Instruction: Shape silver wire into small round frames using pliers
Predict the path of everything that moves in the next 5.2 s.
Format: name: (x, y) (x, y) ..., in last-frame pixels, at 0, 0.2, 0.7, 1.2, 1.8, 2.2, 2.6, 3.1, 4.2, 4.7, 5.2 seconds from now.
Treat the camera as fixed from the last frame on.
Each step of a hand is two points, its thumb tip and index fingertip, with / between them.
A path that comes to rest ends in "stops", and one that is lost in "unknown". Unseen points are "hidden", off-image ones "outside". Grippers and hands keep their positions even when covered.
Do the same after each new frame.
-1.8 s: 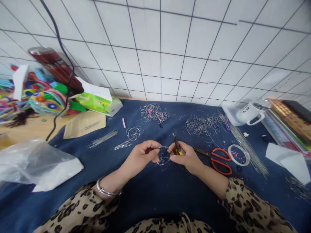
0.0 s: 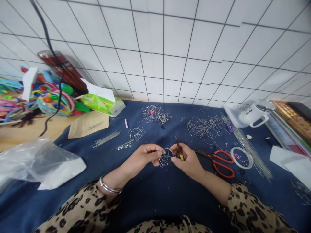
round silver wire frame with pink beads: (166, 157) (166, 158) (167, 162) (169, 163) (170, 161) (169, 160) (167, 159) (167, 159) (167, 159) (166, 162) (163, 164)
yellow-handled pliers: (180, 151) (179, 151) (176, 153) (177, 151) (180, 149) (179, 150) (178, 150) (178, 151) (176, 150) (175, 149) (172, 153)
left hand: (163, 152)/(165, 153) (164, 153)/(166, 154) (165, 158)/(167, 153) (167, 161)/(168, 157) (169, 163)/(168, 157) (165, 160)/(166, 155) (164, 158)/(165, 155) (164, 159)/(165, 157) (165, 158)/(166, 157) stops
right hand: (174, 159)/(173, 149) (175, 158)/(172, 149) (174, 159)/(170, 148) (173, 158)/(171, 149) (174, 155)/(174, 148) (173, 157)/(173, 150) (172, 160)/(172, 152) (172, 162)/(171, 150) (171, 159)/(171, 154) (172, 157)/(170, 154) (167, 163)/(167, 154)

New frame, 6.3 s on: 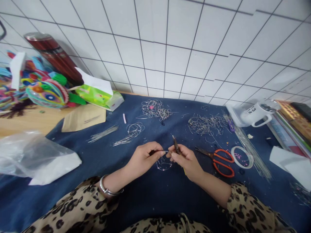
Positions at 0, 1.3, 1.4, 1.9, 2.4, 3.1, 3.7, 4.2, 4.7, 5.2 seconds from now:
round silver wire frame with pink beads: (164, 161) (160, 150) (157, 144) (155, 144) (161, 149) (157, 147) (159, 154) (163, 153) (163, 152) (160, 150)
yellow-handled pliers: (176, 148) (181, 145) (180, 144) (175, 142) (188, 142) stops
left hand: (163, 152)/(163, 155) (157, 142)/(155, 145) (153, 138)/(152, 140) (153, 137)/(152, 139) (158, 145)/(158, 147) (154, 138)/(154, 144) (160, 146)/(158, 151) (159, 147)/(160, 140) (159, 147)/(162, 145) (157, 144)/(159, 144)
right hand: (173, 155)/(171, 149) (177, 148)/(177, 141) (178, 147)/(178, 139) (178, 148)/(175, 145) (166, 155)/(166, 146) (168, 143)/(164, 140) (168, 153)/(161, 144) (170, 148)/(164, 143) (169, 148)/(166, 141) (170, 147)/(166, 141)

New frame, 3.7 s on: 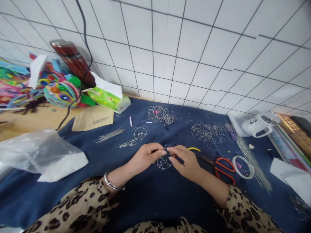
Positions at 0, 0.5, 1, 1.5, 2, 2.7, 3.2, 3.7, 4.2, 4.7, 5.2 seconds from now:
round silver wire frame with pink beads: (165, 159) (168, 158) (168, 158) (166, 155) (154, 143) (156, 147) (156, 147) (153, 143) stops
yellow-handled pliers: (192, 150) (192, 150) (192, 150) (192, 150) (192, 150) (185, 154) (183, 152) (173, 159) (169, 154) (179, 154) (188, 163)
small cluster of bent wire pieces: (163, 166) (163, 166) (163, 166) (163, 166) (163, 166) (163, 166) (163, 166) (163, 166) (163, 166) (172, 156) (171, 156)
left hand: (166, 152)/(164, 156) (164, 152)/(166, 145) (165, 152)/(167, 150) (163, 149)/(165, 149) (150, 138)/(152, 137) (154, 141)/(156, 141) (154, 140)/(156, 141) (150, 137)/(152, 138) stops
right hand: (173, 159)/(167, 150) (175, 154)/(170, 148) (174, 154)/(171, 147) (175, 153)/(172, 147) (167, 155)/(164, 154) (187, 162)/(186, 147) (186, 154)/(188, 153) (179, 161)/(181, 165) (174, 156)/(179, 161) (184, 160)/(185, 153) (192, 168)/(193, 166)

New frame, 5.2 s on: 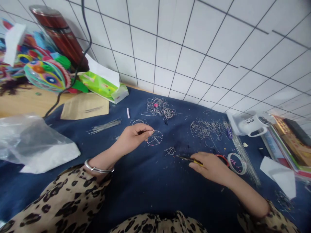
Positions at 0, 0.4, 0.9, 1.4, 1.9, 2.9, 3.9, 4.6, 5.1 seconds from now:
yellow-handled pliers: (189, 159) (182, 160) (183, 159) (182, 159) (183, 160) (186, 156) (189, 150) (184, 146) (182, 147)
right hand: (192, 164)/(191, 162) (187, 161)/(186, 170) (188, 161)/(187, 169) (186, 160)/(186, 169) (188, 161)/(187, 170) (189, 160)/(192, 161) (192, 153)/(199, 153) (188, 152)/(190, 145) (185, 153)/(188, 147)

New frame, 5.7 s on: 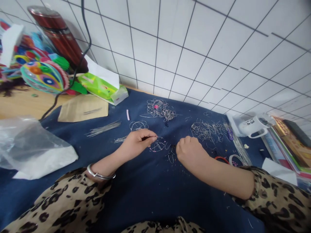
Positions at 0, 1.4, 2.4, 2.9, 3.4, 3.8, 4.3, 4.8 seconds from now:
round silver wire frame with pink beads: (157, 144) (157, 144) (156, 142) (156, 142) (157, 146) (159, 148) (161, 157) (162, 159)
single bent silver wire piece: (168, 147) (169, 148) (170, 149) (173, 145) (169, 141) (169, 141) (165, 146) (164, 146)
left hand: (155, 138)/(157, 139) (155, 138)/(156, 139) (154, 137)/(156, 137) (154, 136)/(156, 137) (156, 138)/(158, 141) (159, 140)/(160, 142) (162, 147)/(162, 148) (162, 150)/(164, 149)
right hand: (186, 149)/(184, 149) (183, 151)/(185, 159) (182, 160)/(182, 151) (187, 152)/(185, 144) (181, 150)/(176, 152) (181, 146)/(175, 154) (178, 149)/(173, 160) (178, 149)/(172, 160)

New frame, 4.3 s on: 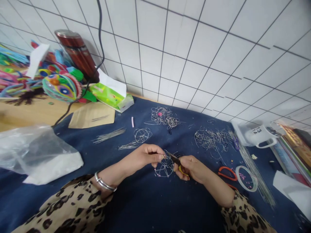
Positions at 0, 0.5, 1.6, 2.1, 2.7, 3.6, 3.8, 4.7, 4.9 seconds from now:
right hand: (181, 158)/(175, 170) (181, 159)/(175, 169) (180, 160)/(174, 169) (181, 159)/(176, 167) (180, 161)/(175, 166) (179, 166)/(178, 159) (177, 167)/(176, 161) stops

